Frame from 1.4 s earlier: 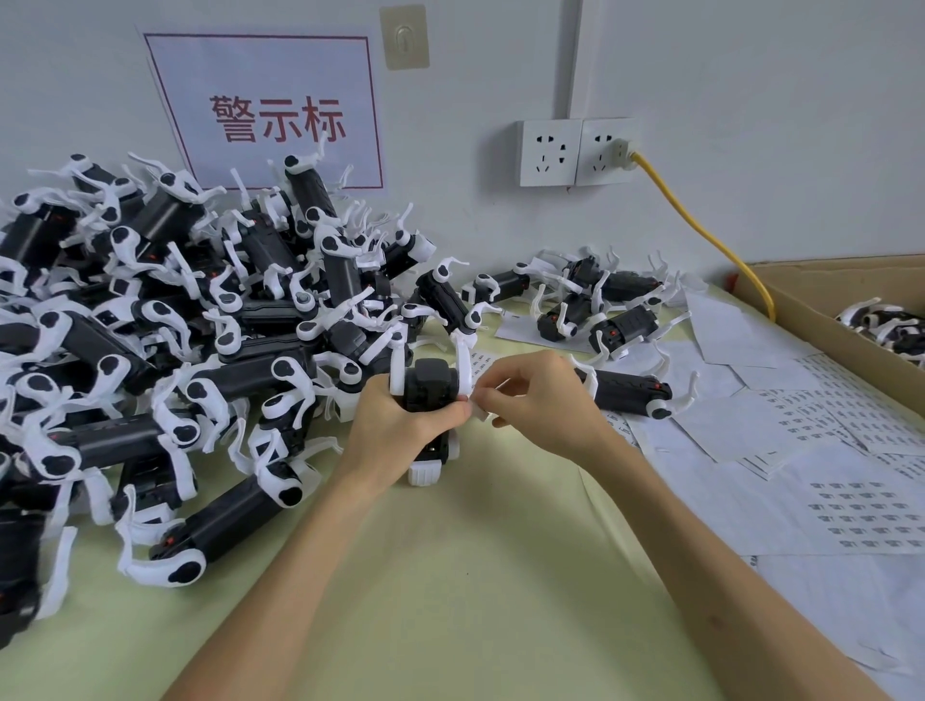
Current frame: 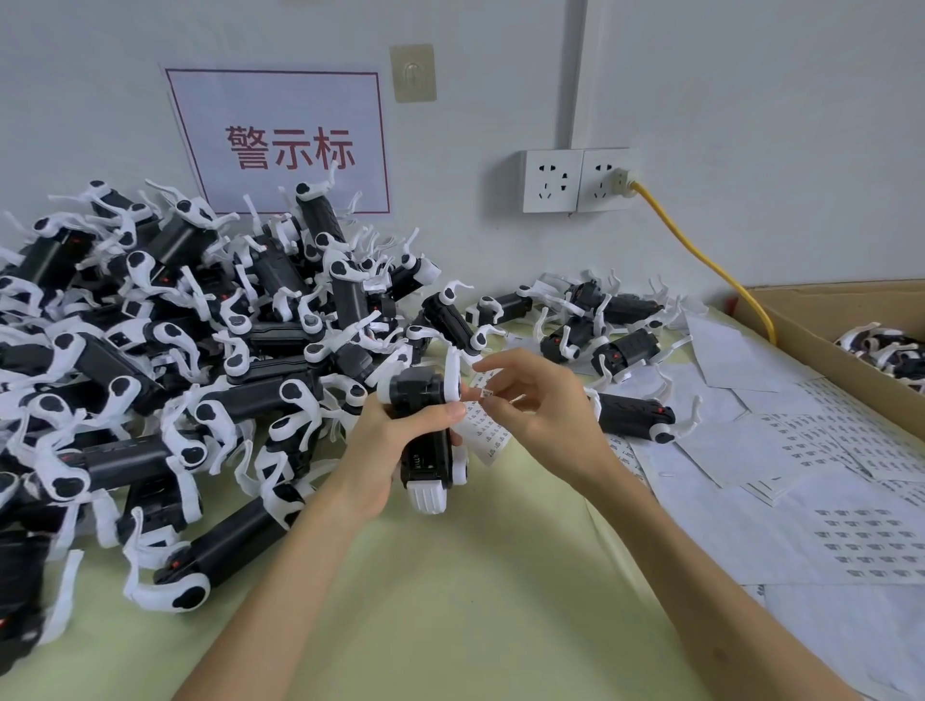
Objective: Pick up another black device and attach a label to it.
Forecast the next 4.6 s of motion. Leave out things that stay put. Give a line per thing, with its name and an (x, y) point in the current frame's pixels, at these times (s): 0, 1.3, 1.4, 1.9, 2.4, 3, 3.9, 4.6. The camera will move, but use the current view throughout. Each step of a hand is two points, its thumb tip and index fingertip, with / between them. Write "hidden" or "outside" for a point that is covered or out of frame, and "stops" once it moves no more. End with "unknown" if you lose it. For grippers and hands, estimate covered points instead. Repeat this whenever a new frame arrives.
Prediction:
black device with white legs: (425, 431) (447, 423) (443, 426) (420, 418) (431, 422) stops
white label sheet: (483, 419) (506, 398) (499, 423) stops
left hand: (463, 410)/(469, 397) (491, 429)/(493, 400) (491, 413)/(482, 401) (390, 341)/(450, 401) (410, 355)/(468, 393) (420, 358)/(476, 389) (424, 358)/(476, 388) (425, 361)/(463, 396)
right hand: (486, 399)/(474, 371) (487, 393)/(478, 397) (490, 384)/(492, 394) (462, 389)/(464, 405) (458, 399)/(460, 412) (458, 398)/(459, 413) (459, 397)/(459, 415) (451, 398)/(483, 430)

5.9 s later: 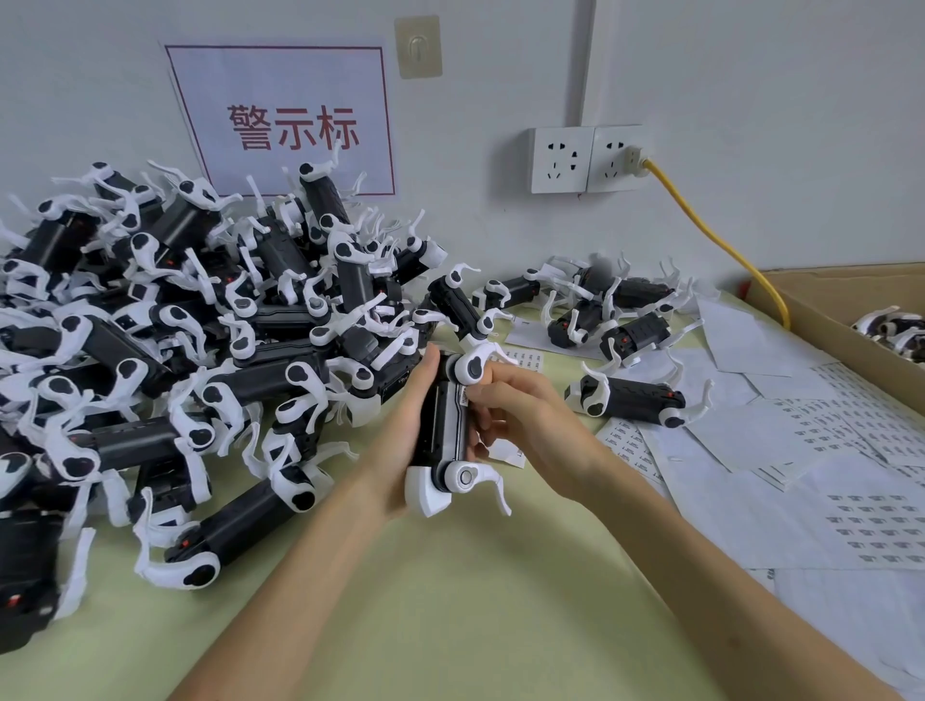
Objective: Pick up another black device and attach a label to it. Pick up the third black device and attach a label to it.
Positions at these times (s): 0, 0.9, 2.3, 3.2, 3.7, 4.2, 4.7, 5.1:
black device with white legs: (444, 422) (438, 416) outside hidden hidden hidden hidden hidden
black device with white legs: hidden hidden hidden hidden hidden (420, 375) (408, 342) (400, 324)
left hand: (446, 342)/(496, 397) (430, 341)/(489, 375) (392, 366)/(418, 380) (423, 372)/(346, 336) (455, 404)/(463, 365) (429, 377)/(414, 355) (388, 347)/(379, 344) (371, 341)/(370, 327)
right hand: (467, 396)/(487, 412) (456, 400)/(470, 409) (796, 321)/(759, 303) (485, 411)/(464, 414) (489, 406)/(469, 409) (483, 415)/(462, 421) (469, 446)/(452, 433) (433, 478)/(414, 413)

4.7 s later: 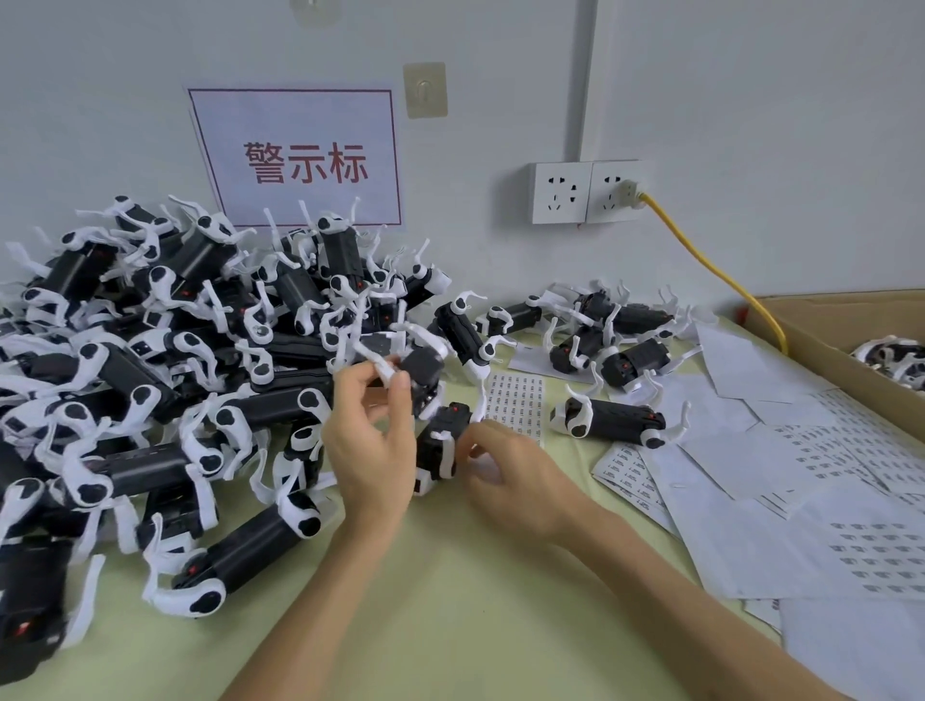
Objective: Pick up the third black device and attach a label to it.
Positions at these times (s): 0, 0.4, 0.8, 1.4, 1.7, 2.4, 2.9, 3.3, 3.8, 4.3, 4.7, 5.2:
black device with white legs: (415, 370) (408, 354) (517, 399) (551, 372) (540, 382) (466, 390) (453, 377) (437, 387) (441, 409) (460, 429) stops
white label sheet: (509, 419) (509, 419) (509, 419) (509, 419) (509, 419) (509, 419) (509, 419) (509, 419) (513, 407) (513, 397) (514, 394) (491, 393)
left hand: (396, 375)/(386, 372) (380, 370)/(379, 357) (457, 391)/(467, 387) (468, 401)/(483, 399) (437, 380)/(475, 389) (447, 381)/(493, 389) (474, 392)/(487, 403) (453, 383)/(456, 386) (444, 378)/(469, 393) (463, 391)/(494, 407) stops
right hand: (474, 473)/(456, 459) (438, 505)/(419, 439) (467, 440)/(475, 400) (536, 370)/(511, 375) (526, 363)/(512, 386) (474, 407)/(474, 391) (486, 410)/(461, 356) (544, 401)/(510, 398) (506, 423)/(506, 429) (522, 430)/(496, 380) (502, 416)/(510, 384) (498, 408)/(504, 396)

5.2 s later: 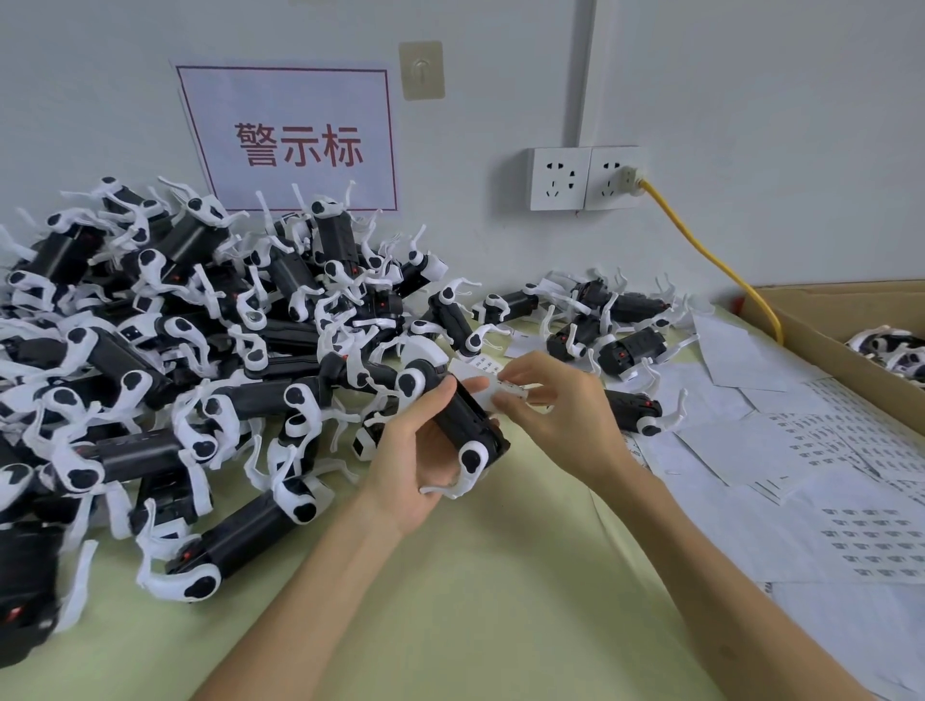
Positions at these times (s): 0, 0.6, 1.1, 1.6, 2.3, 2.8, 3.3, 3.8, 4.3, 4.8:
black device with white legs: (457, 413) (482, 437) (503, 444) (503, 442) (408, 383) (458, 407) (469, 418) (468, 419) (459, 409) (459, 405)
white label sheet: (488, 379) (505, 394) (496, 387) (499, 384) (507, 450) stops
left hand: (458, 379)/(488, 387) (509, 427)/(510, 429) (537, 465)/(513, 465) (535, 466)/(508, 471) (402, 356)/(435, 363) (468, 381)/(492, 394) (479, 392)/(499, 405) (484, 397)/(491, 391) (466, 389)/(487, 403) (464, 375)/(492, 385)
right hand: (495, 394)/(501, 383) (503, 399)/(508, 409) (528, 392)/(521, 405) (531, 380)/(525, 392) (529, 375)/(519, 362) (515, 392)/(502, 353) (507, 377)/(503, 380) stops

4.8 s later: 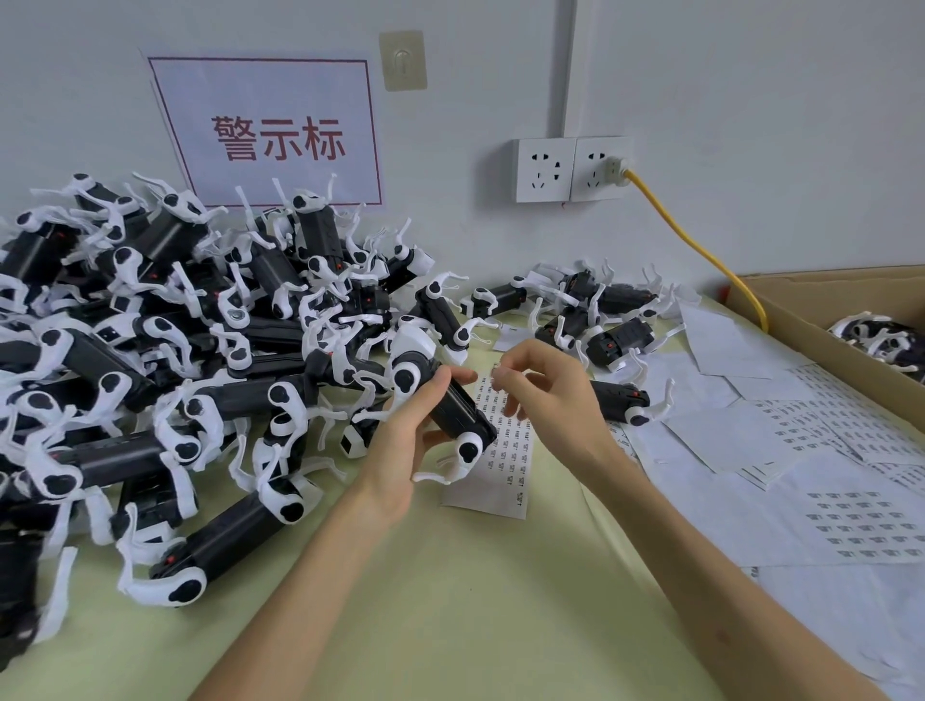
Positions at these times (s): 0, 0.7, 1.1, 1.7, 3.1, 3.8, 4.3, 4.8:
black device with white legs: (447, 399) (417, 366) (474, 343) (476, 411) (459, 393) (459, 394) (459, 392) (446, 396)
left hand: (450, 369)/(479, 378) (434, 353)/(476, 369) (460, 430)/(486, 436) (490, 389)/(502, 398) (461, 385)/(471, 366) (465, 388)/(471, 367) (463, 386)/(473, 366) (446, 367)/(480, 375)
right hand: (494, 371)/(497, 378) (479, 374)/(498, 319) (534, 329)/(530, 322) (503, 347)/(504, 330) (485, 371)/(489, 386) (483, 374)/(491, 389) (479, 375)/(499, 395) (477, 383)/(460, 377)

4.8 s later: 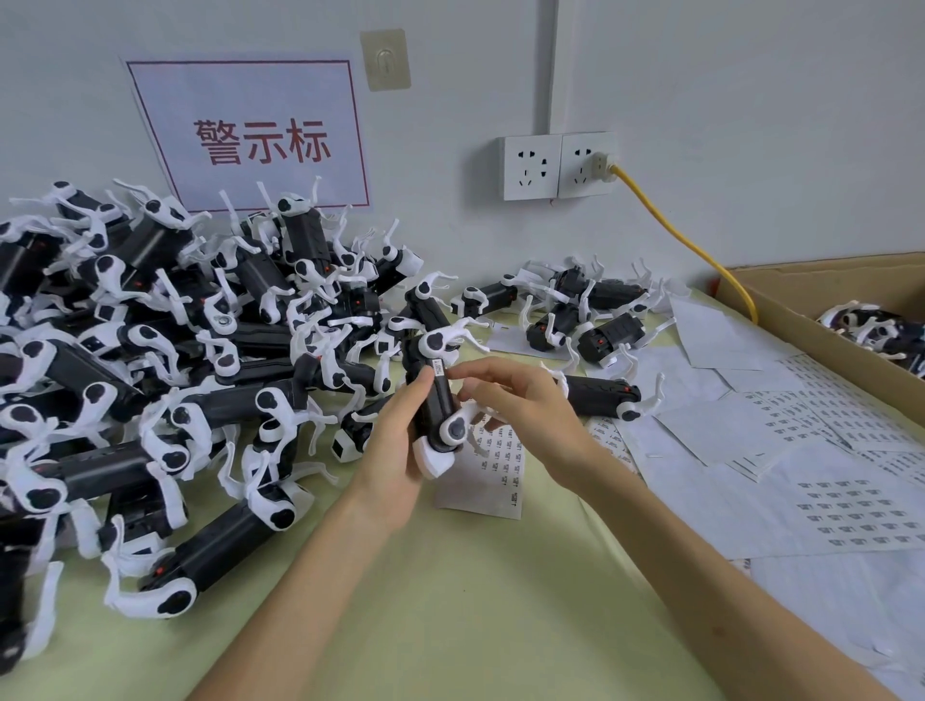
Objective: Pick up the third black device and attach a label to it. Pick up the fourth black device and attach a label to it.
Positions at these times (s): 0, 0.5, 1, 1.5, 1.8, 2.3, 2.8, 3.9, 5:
black device with white legs: (435, 397) (422, 401) (418, 404) (419, 406) (421, 409) (425, 411) (468, 439) hidden hidden
black device with white legs: (373, 422) (373, 422) (373, 422) (373, 422) (373, 422) (373, 422) (373, 422) (381, 407) (411, 440)
left hand: (434, 368)/(469, 375) (416, 355)/(452, 380) (419, 365)/(440, 391) (421, 375)/(446, 392) (426, 365)/(453, 394) (424, 385)/(468, 401) (477, 395)/(508, 434) (398, 391)/(398, 362) (377, 373)/(402, 387)
right hand: (466, 383)/(449, 377) (450, 408)/(433, 391) (438, 413)/(428, 392) (440, 408)/(432, 392) (441, 409)/(432, 392) (489, 361)/(471, 372) (502, 369)/(466, 386) (560, 340)/(543, 340) (467, 448)/(443, 420)

